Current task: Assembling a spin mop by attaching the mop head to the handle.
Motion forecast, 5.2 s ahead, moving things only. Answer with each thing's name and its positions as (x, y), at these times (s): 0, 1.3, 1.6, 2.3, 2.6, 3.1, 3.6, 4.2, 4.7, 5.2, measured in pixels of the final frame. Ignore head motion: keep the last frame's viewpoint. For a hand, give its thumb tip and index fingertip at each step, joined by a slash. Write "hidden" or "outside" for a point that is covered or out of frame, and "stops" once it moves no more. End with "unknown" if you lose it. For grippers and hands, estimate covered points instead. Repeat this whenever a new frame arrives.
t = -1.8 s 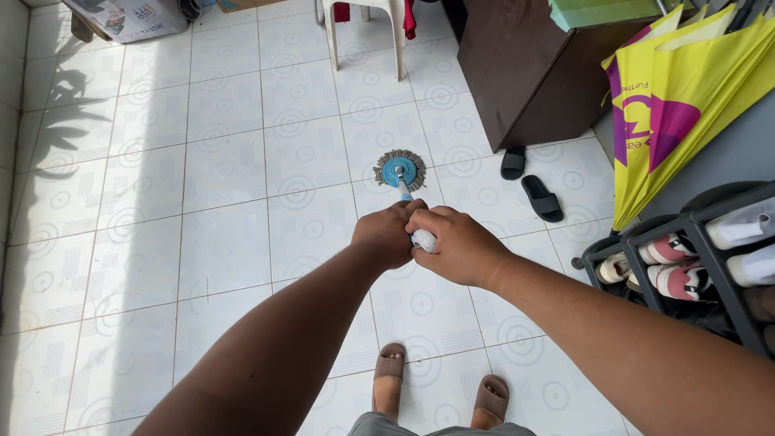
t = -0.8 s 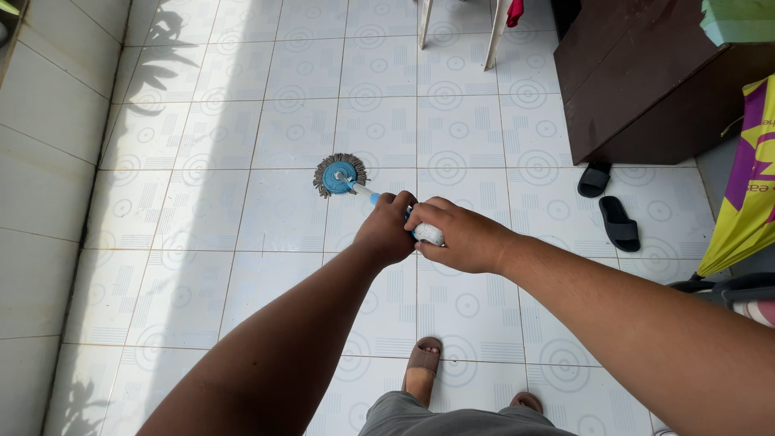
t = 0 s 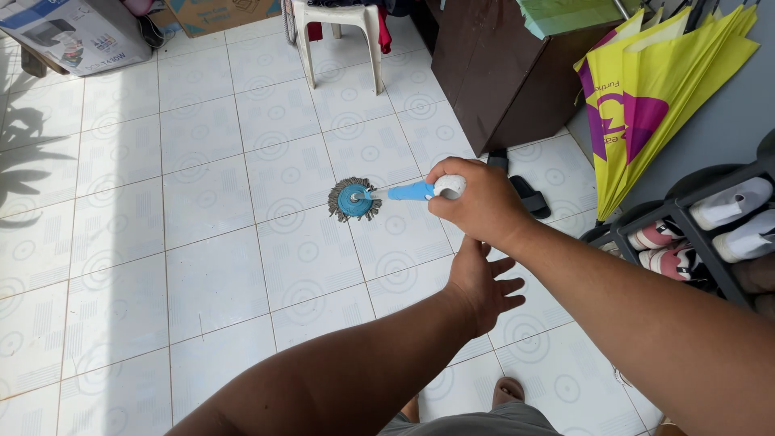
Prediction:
blue and white spin mop: (373, 195) (429, 225) (441, 203) (471, 207) (471, 199) (468, 197) (446, 231) (435, 248) (430, 279) (447, 400)
left hand: (479, 216)/(502, 240) (476, 288)/(476, 238) (475, 264)/(487, 234) (515, 276)/(526, 241) (494, 275)/(508, 238) (489, 270)/(509, 234) (481, 314)/(498, 278) (452, 333)/(470, 293) (486, 321)/(493, 277) outside
right hand: (437, 206)/(433, 187) (481, 287)/(482, 240) (480, 274)/(488, 237) (516, 280)/(530, 247) (503, 277)/(513, 249) (496, 275)/(510, 242) (486, 336)/(490, 295) (453, 358)/(457, 317) (485, 349)/(490, 311) outside

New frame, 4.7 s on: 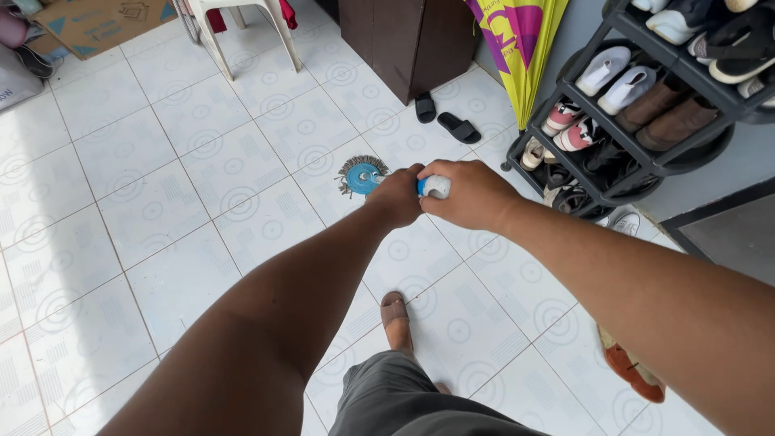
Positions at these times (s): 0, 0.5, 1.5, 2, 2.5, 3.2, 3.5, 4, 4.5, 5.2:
blue and white spin mop: (368, 178) (404, 264) (276, 223) (203, 228) (174, 235) (187, 234) (233, 224) (220, 224) (218, 220) (209, 226)
left hand: (426, 208)/(424, 173) (471, 322)/(475, 287) (346, 277)/(355, 249) (285, 279)/(286, 252) (263, 296)/(265, 267) (286, 299)/(286, 267) (311, 301)/(318, 280) (285, 305)/(288, 273) (286, 296)/(288, 262) (287, 291)/(288, 259)
right hand: (421, 207)/(420, 181) (475, 340)/(474, 301) (335, 294)/(337, 261) (250, 293)/(255, 259) (223, 311)/(232, 273) (233, 319)/(244, 276) (266, 326)/(278, 282) (245, 331)/(257, 287) (247, 315)/(260, 277) (245, 308)/(253, 270)

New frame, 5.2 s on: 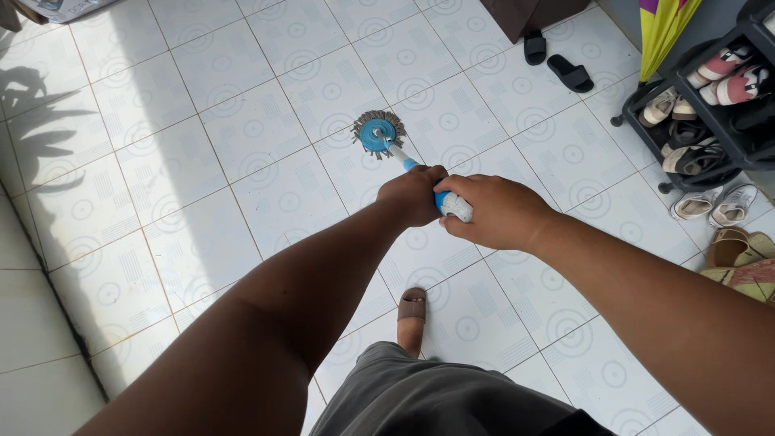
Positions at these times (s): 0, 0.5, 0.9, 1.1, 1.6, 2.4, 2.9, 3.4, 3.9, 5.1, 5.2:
blue and white spin mop: (387, 143) (363, 221) (344, 238) (322, 299) (262, 248) (177, 290) (108, 357) (89, 360) (79, 364) (81, 351) (110, 321)
left hand: (448, 218)/(445, 186) (438, 283)/(429, 237) (400, 292)/(397, 254) (407, 373)/(404, 330) (347, 288)/(336, 250) (240, 344)/(239, 307) (207, 406)/(208, 367) (132, 388)/(119, 329) (106, 423)/(84, 368) outside/(51, 381) (92, 408)/(85, 344)
right hand: (446, 226)/(444, 190) (437, 311)/(433, 266) (398, 332)/(391, 289) (413, 432)/(406, 373) (328, 323)/(326, 282) (220, 388)/(210, 340) outside/(158, 434) (138, 372)/(134, 343) (161, 386)/(141, 347) (140, 394)/(118, 358) (151, 366)/(135, 330)

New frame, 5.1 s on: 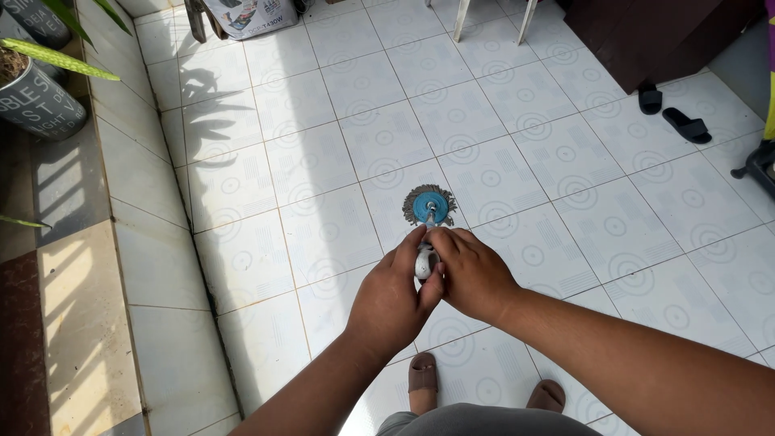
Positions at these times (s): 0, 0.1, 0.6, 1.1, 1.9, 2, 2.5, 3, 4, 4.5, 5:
blue and white spin mop: (430, 214) (433, 203) (455, 185) (488, 134) (536, 93) (552, 94) (584, 82) (599, 106) (393, 100) (374, 137) (366, 172)
left hand: (446, 270)/(419, 228) (441, 255)/(415, 217) (507, 246)/(468, 201) (526, 169)/(489, 156) (564, 123)/(531, 110) (584, 131)/(553, 116) (599, 135)/(573, 119) (619, 165)/(589, 144) (416, 125)/(421, 126) (423, 212)/(427, 189) (413, 252)/(410, 230)
right hand: (438, 268)/(431, 235) (436, 253)/(428, 223) (466, 261)/(463, 219) (494, 183)/(487, 153) (534, 136)/(530, 110) (542, 147)/(546, 114) (566, 147)/(570, 116) (581, 178)/(584, 139) (415, 155)/(437, 136) (405, 198)/(426, 177) (383, 271)/(412, 221)

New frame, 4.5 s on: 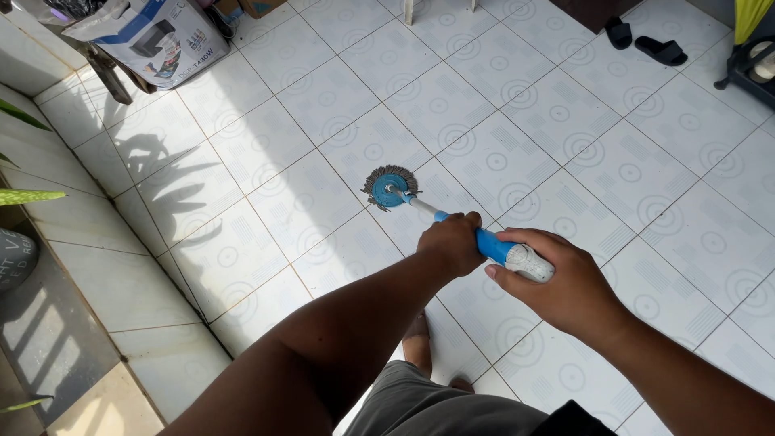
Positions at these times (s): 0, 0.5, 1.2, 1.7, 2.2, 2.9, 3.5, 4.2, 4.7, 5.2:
blue and white spin mop: (408, 199) (421, 247) (338, 178) (312, 179) (281, 139) (196, 88) (191, 92) (169, 96) (147, 13) outside
left hand: (485, 261)/(475, 231) (492, 311)/(477, 285) (376, 243)/(378, 214) (359, 287)/(359, 234) (319, 213)/(329, 201) (237, 155)/(245, 145) (207, 170)/(231, 138) (184, 176)/(197, 144) (148, 59)/(177, 39) (8, 10)/outside
right hand: (492, 273)/(499, 236) (516, 381)/(516, 302) (366, 274)/(367, 241) (323, 308)/(342, 264) (274, 236)/(295, 200) (152, 144)/(177, 122) (166, 171)/(181, 138) (135, 180)/(152, 143) (156, 72)/(165, 37) (53, 58)/(66, 36)

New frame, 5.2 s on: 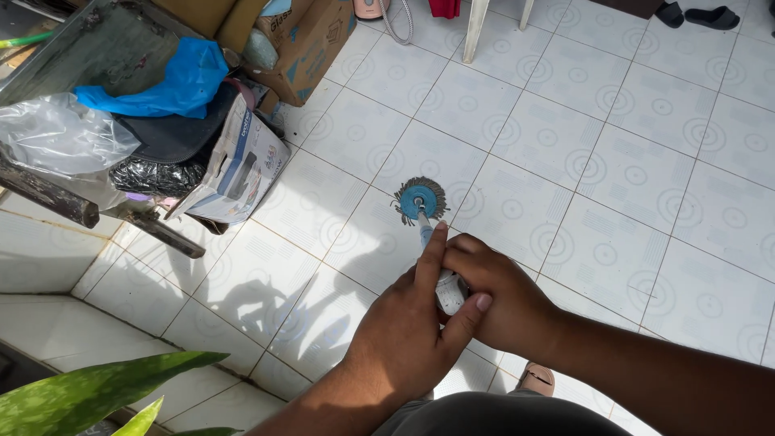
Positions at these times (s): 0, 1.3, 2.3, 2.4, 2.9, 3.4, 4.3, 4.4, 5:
blue and white spin mop: (423, 213) (383, 174) (440, 146) (442, 136) (455, 140) (466, 91) (527, 97) (535, 107) (529, 105)
left hand: (487, 299)/(434, 228) (420, 243)/(378, 187) (465, 214)/(428, 164) (469, 207)/(432, 165) (483, 240)/(443, 189) (481, 162)/(450, 120) (556, 163)/(521, 119) (567, 180)/(530, 129) (551, 176)/(525, 137)
right hand: (441, 309)/(432, 271) (402, 253)/(389, 220) (453, 224)/(444, 197) (454, 215)/(448, 190) (472, 244)/(456, 216) (462, 168)/(465, 149) (526, 177)/(530, 147) (536, 194)/(538, 165) (522, 183)/(521, 155)

